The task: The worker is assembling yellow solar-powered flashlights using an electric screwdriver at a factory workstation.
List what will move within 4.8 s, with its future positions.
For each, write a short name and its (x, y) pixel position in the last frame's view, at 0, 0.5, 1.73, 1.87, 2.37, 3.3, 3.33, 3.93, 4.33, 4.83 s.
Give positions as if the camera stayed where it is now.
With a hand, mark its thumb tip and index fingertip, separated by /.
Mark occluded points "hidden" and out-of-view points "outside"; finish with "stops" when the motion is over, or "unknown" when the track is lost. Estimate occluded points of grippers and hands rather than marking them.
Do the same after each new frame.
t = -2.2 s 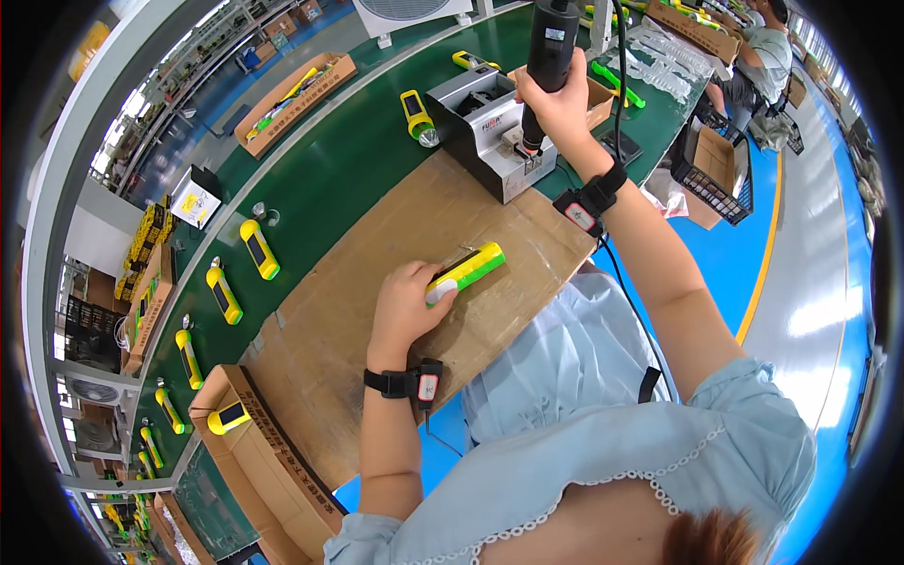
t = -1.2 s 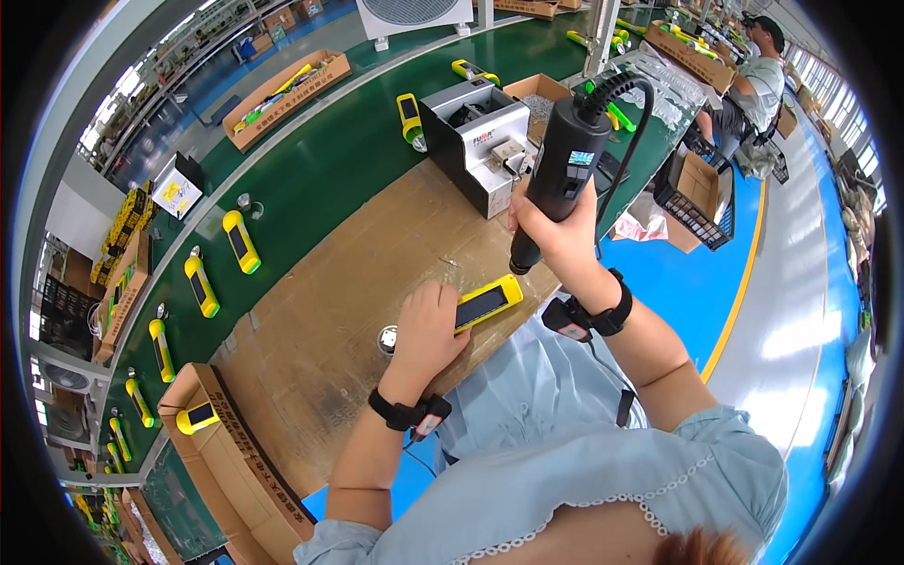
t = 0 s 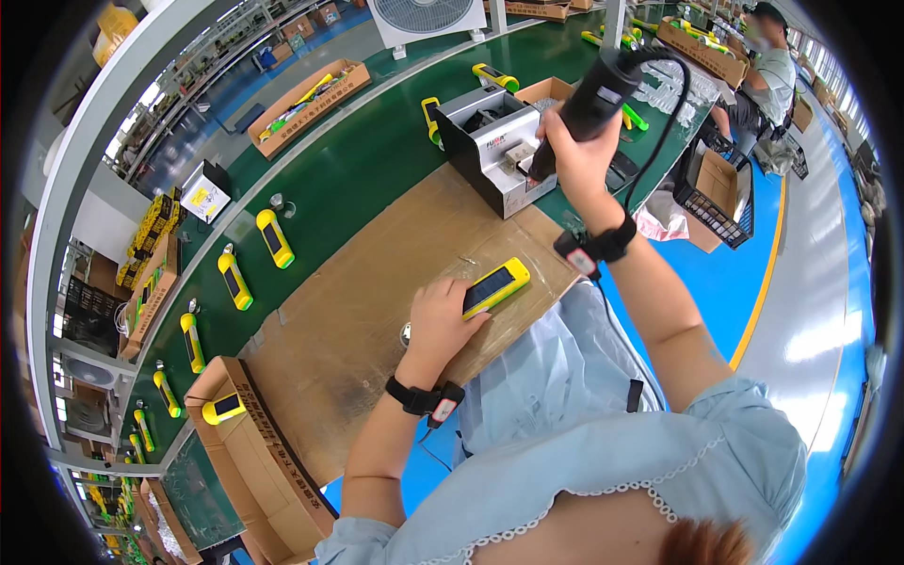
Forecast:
black electric screwdriver: (585, 113) (545, 94) (501, 270) (506, 265) (596, 132) (517, 207) (503, 216) (489, 219) (480, 229) (605, 181)
yellow solar flashlight: (484, 294) (491, 299) (484, 313) (483, 311) (506, 302) (506, 305) (506, 305) (504, 308) (506, 307) (427, 249)
left hand: (482, 314)/(471, 287) (477, 322)/(460, 300) (479, 329)/(460, 295) (480, 327)/(461, 294) (472, 331)/(469, 294) (479, 331)/(465, 288) (479, 331)/(464, 288) (481, 329)/(463, 283) (483, 327)/(465, 284) (420, 285)/(395, 271)
right hand: (539, 116)/(575, 95) (520, 105)/(542, 90) (453, 309)/(453, 269) (454, 305)/(455, 274) (566, 118)/(581, 112) (494, 210)/(494, 214) (479, 226)/(481, 228) (453, 253)/(458, 198) (451, 268)/(450, 219) (608, 176)/(595, 119)

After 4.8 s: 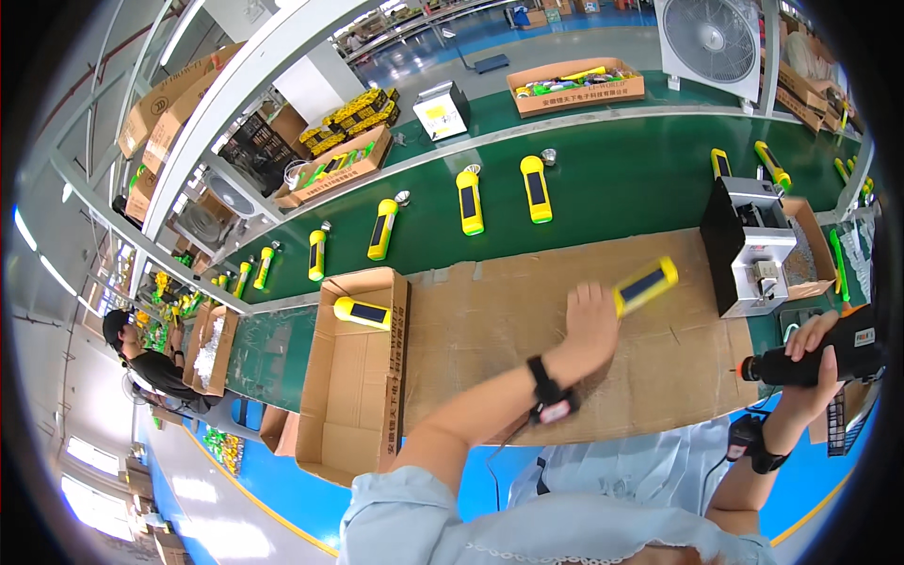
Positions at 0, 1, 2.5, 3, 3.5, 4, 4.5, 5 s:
black electric screwdriver: (819, 355) (799, 316) (819, 334) (802, 362) (773, 348) (834, 324) (823, 238) (807, 333)
yellow solar flashlight: (636, 291) (641, 171) stops
yellow solar flashlight: (535, 189) (500, 229) (676, 368) (676, 370) (675, 371) (689, 374) (676, 371) (667, 369)
yellow solar flashlight: (470, 202) (466, 232) (508, 300) stops
left hand: (617, 322)/(605, 297) (512, 258)/(478, 255) (644, 376)/(650, 351) (641, 382)/(651, 353) (642, 383)/(649, 357) (653, 384)/(663, 351) (643, 387)/(650, 357) (644, 389)/(651, 357)
right hand: (825, 354)/(840, 292) (779, 305)/(785, 304) (797, 323)/(821, 291) (767, 355)/(795, 316) (726, 350)/(756, 319) (807, 307)/(829, 300) (804, 220)/(824, 221) (786, 321)/(800, 304)

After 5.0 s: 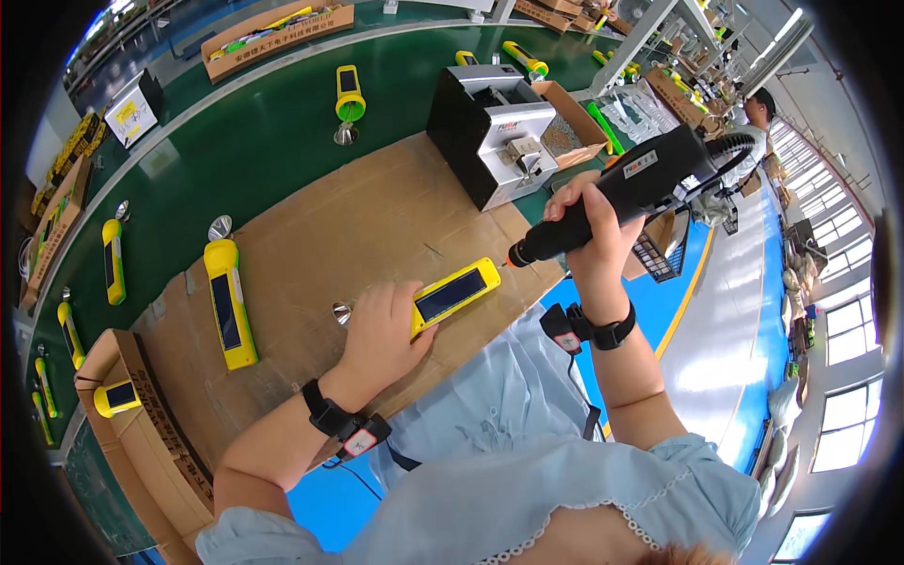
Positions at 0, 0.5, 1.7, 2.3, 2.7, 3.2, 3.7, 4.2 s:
black electric screwdriver: (616, 195) (586, 189) (615, 115) (598, 255) (566, 267) (535, 274) (644, 173) (614, 108)
left hand: (430, 325)/(419, 290) (429, 325)/(420, 288) (433, 333)/(429, 292) (432, 325)/(421, 276) (432, 326)/(422, 274) (432, 329)/(423, 272) (424, 334)/(430, 283) (423, 337)/(438, 284)
right hand: (582, 190)/(593, 168) (543, 184)/(561, 173) (595, 95)/(620, 98) (578, 266)/(582, 199) (525, 279)/(554, 198) (476, 293)/(494, 233) (622, 151)/(642, 136) (595, 86)/(622, 83)

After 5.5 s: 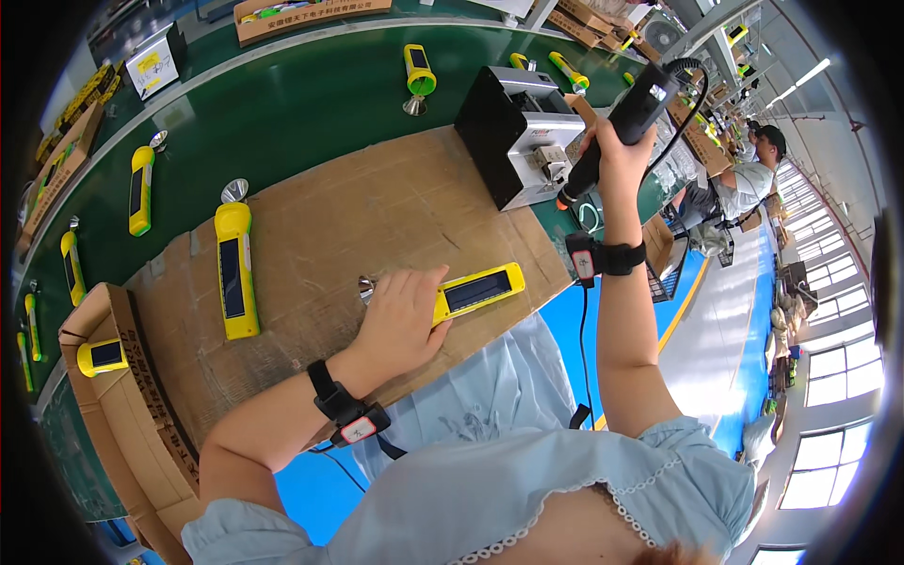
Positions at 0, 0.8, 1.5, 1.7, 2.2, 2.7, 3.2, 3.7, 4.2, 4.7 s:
black electric screwdriver: (619, 131) (633, 124) (575, 215) (573, 214) (556, 213) (532, 206) (689, 246) (663, 245) (656, 146) (608, 135)
yellow solar flashlight: (468, 294) (466, 294) (464, 297) (463, 297) (462, 298) (460, 299) (437, 291) (418, 93) stops
yellow solar flashlight: (236, 271) (236, 271) (236, 271) (236, 271) (236, 271) (236, 271) (236, 271) (236, 271) (333, 307) (442, 288)
left hand: (445, 320)/(444, 273) (446, 320)/(447, 273) (447, 319)/(446, 270) (447, 318)/(446, 269) (447, 318)/(446, 269) (448, 318)/(441, 266) (407, 350)/(386, 319) (353, 170)/(311, 155) (321, 305)/(307, 276) (398, 314)/(385, 276)
right hand: (595, 121)/(623, 116) (610, 108)/(639, 106) (540, 220)/(544, 173) (533, 218)/(543, 155) (508, 225)/(524, 162) (464, 241)/(483, 180) (677, 256)/(681, 192) (626, 244)/(653, 217) (628, 132)/(656, 138) (589, 131)/(609, 127)

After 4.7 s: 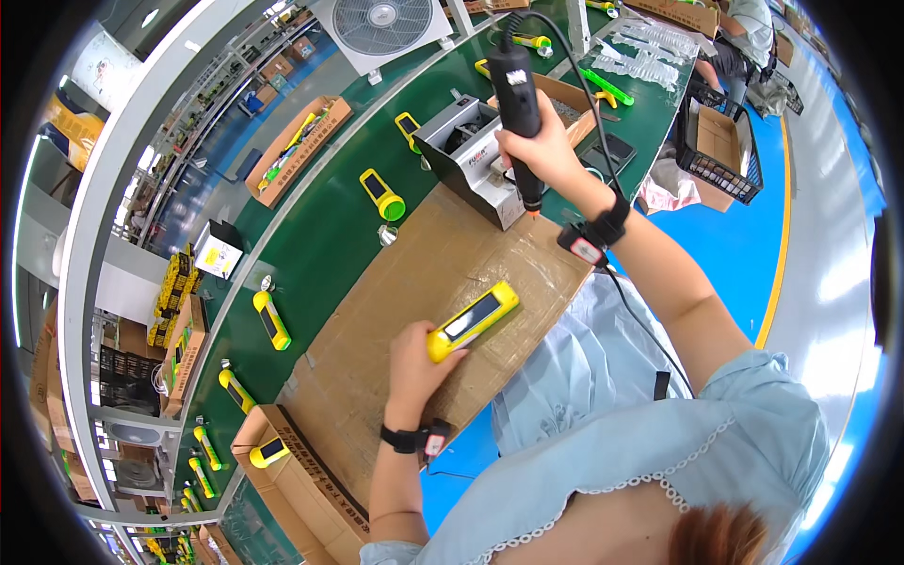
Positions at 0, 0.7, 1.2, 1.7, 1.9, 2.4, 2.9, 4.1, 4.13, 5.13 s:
black electric screwdriver: (518, 120) (518, 100) (586, 221) (564, 227) (556, 228) (564, 212) (539, 95) (528, 112) (535, 121) (535, 184)
left hand: (459, 352)/(435, 329) (480, 350)/(463, 327) (474, 346)/(458, 325) (476, 347)/(459, 327) stops
right hand: (496, 134)/(517, 111) (491, 116)/(511, 92) (538, 243)/(557, 184) (527, 254)/(536, 196) (518, 260)/(523, 211) (528, 228)/(540, 177) (511, 92)/(531, 80) (502, 114)/(515, 95) (506, 123)/(518, 107) (501, 205)/(509, 161)

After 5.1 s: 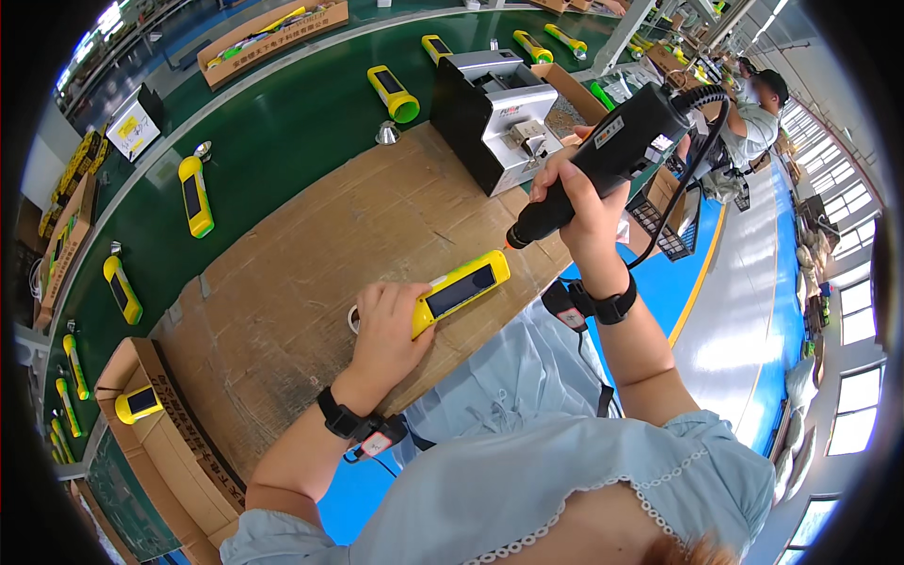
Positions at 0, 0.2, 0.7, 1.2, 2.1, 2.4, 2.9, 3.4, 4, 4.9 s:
black electric screwdriver: (600, 162) (608, 166) (600, 169) (568, 160) (633, 104) (602, 77) (586, 243) (543, 253) (522, 243) (591, 77)
yellow solar flashlight: (456, 292) (459, 293) (458, 294) (458, 293) (456, 290) (458, 289) (450, 291) (443, 295) (436, 303) (460, 295)
right hand: (563, 166)/(573, 128) (570, 168)/(582, 129) (558, 178)/(574, 136) (523, 178)/(538, 137) (602, 79)/(636, 81) (574, 62)/(595, 61) (554, 250)/(574, 178) (495, 266)/(494, 257) (447, 282)/(454, 235) (563, 60)/(579, 50)

